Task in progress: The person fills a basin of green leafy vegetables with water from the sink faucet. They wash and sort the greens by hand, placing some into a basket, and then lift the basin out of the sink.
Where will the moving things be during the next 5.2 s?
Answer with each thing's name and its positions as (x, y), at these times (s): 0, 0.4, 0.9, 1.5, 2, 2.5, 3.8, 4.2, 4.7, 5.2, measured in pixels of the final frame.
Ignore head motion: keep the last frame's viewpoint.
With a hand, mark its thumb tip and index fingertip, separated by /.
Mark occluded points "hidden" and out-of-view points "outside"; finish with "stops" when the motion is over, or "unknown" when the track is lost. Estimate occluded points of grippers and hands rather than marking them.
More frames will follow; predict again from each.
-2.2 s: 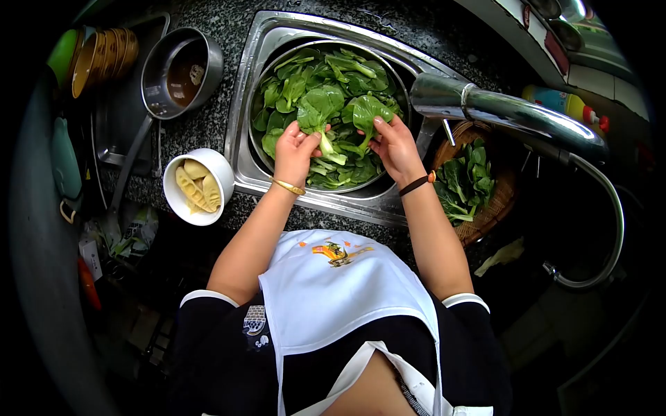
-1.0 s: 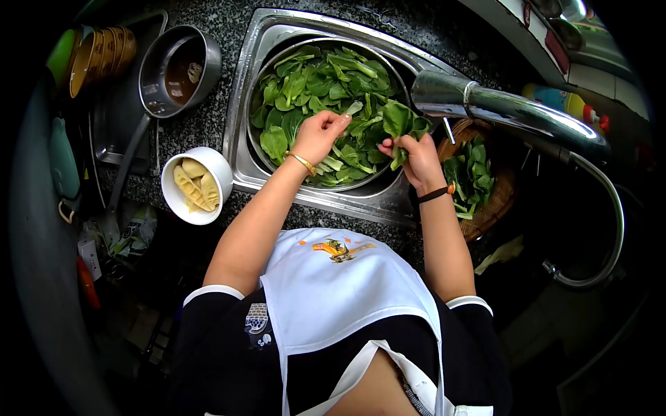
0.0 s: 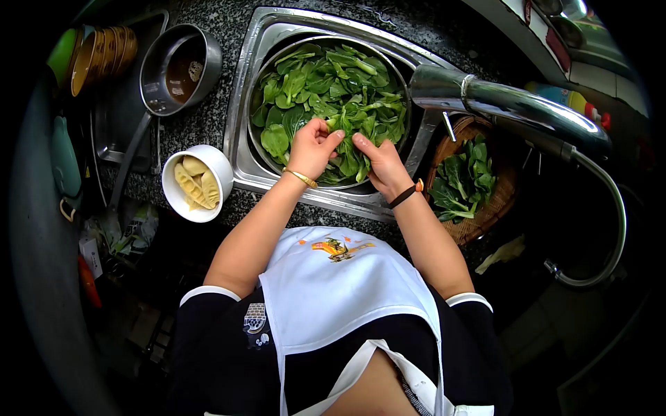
handful of bok choy: (381, 138) (377, 140) (373, 136) (374, 142) (396, 153) (460, 188) (471, 175) stops
left hand: (341, 131)/(335, 134) (348, 140)/(340, 127) (345, 145)/(339, 125) (342, 137)/(331, 124) (322, 139)/(321, 127) (367, 186)/(369, 179) (390, 218)/(389, 186) (374, 211)/(379, 193) (370, 205)/(376, 199) (340, 148)/(329, 145)
right hand: (355, 138)/(352, 136) (350, 144)/(354, 130) (347, 133)/(351, 126) (349, 146)/(351, 138) (378, 149)/(375, 139) (466, 187)/(469, 168) (384, 154)/(389, 145) (370, 147)/(367, 144) (373, 144)/(373, 140) (367, 135)/(369, 133)

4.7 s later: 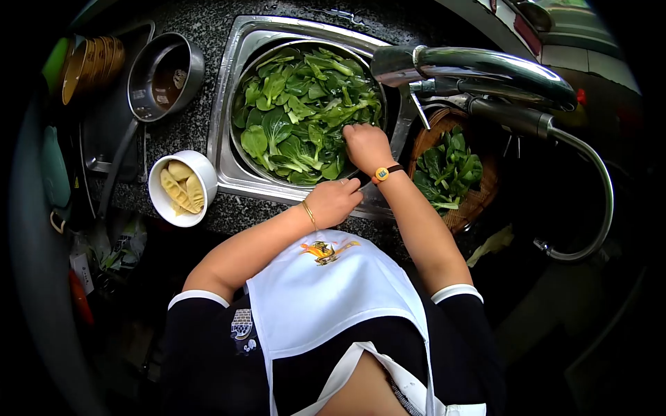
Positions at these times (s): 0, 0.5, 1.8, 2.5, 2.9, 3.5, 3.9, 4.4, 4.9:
small bunch of green leaves: hidden (356, 130) (343, 142) (345, 173) (414, 162) (473, 180) (472, 174) (472, 174) hidden
left hand: (352, 201)/(358, 194) (320, 147)/(309, 146) (332, 128)/(333, 123) (340, 151)/(339, 143) (353, 197)/(360, 190) (367, 210)/(360, 189) (395, 171)/(363, 164) (352, 186)/(348, 179) (338, 183)/(338, 181)
right hand: (351, 142)/(352, 137) (345, 132)/(347, 130) (328, 140)/(326, 142) (347, 175)/(344, 172) (421, 160)/(413, 160) (467, 200)/(486, 189) (456, 215)/(480, 206) (389, 212)/(387, 200) (347, 183)/(350, 175)

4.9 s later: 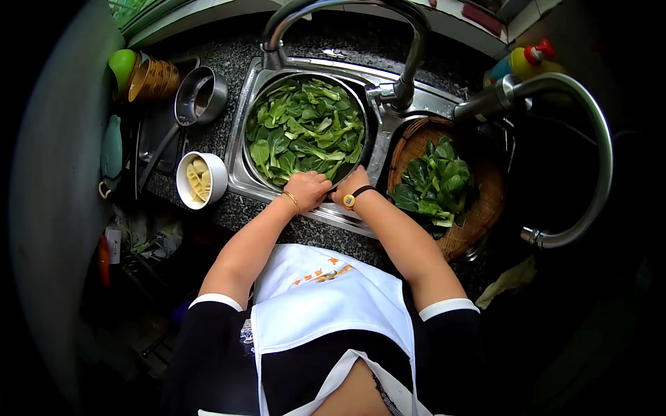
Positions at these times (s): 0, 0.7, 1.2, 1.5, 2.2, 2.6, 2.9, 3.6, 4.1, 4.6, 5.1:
small dark green leaf: hidden hidden hidden hidden hidden hidden hidden hidden (348, 200) (365, 210) (383, 232)
right hand: (336, 196)/(343, 192) (328, 182)/(329, 168) (326, 179)/(330, 170) (323, 176)/(328, 166) (323, 172)/(329, 164) (322, 172)/(329, 166) (323, 174)/(330, 169) (323, 172)/(329, 167) (348, 212)/(352, 205) (365, 222)/(373, 205) (383, 242)/(390, 228)

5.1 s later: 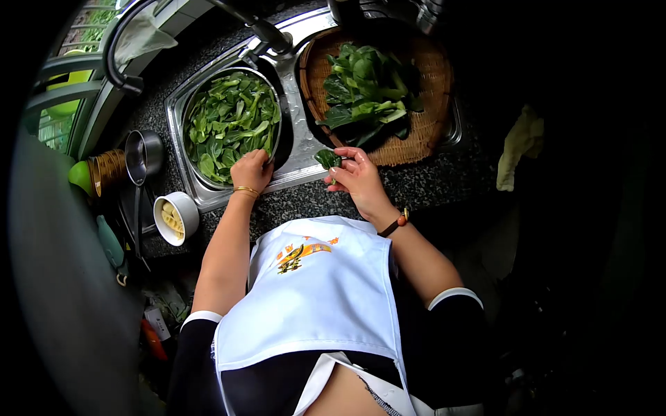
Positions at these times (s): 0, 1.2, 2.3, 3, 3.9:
steel basin of leafy greens: (232, 127) (228, 127) (228, 129) (221, 131) (236, 181)
small dark green leaf: (328, 159) (290, 157) hidden hidden hidden
left hand: (270, 162)/(264, 162) (273, 165)/(257, 165) (209, 172)/(206, 170) (209, 189)/(196, 181) (247, 248)/(227, 242)
right hand: (332, 169)/(335, 152) (287, 171)/(295, 147) (271, 135)/(278, 112) (273, 137)/(271, 114) (299, 169)/(286, 145)

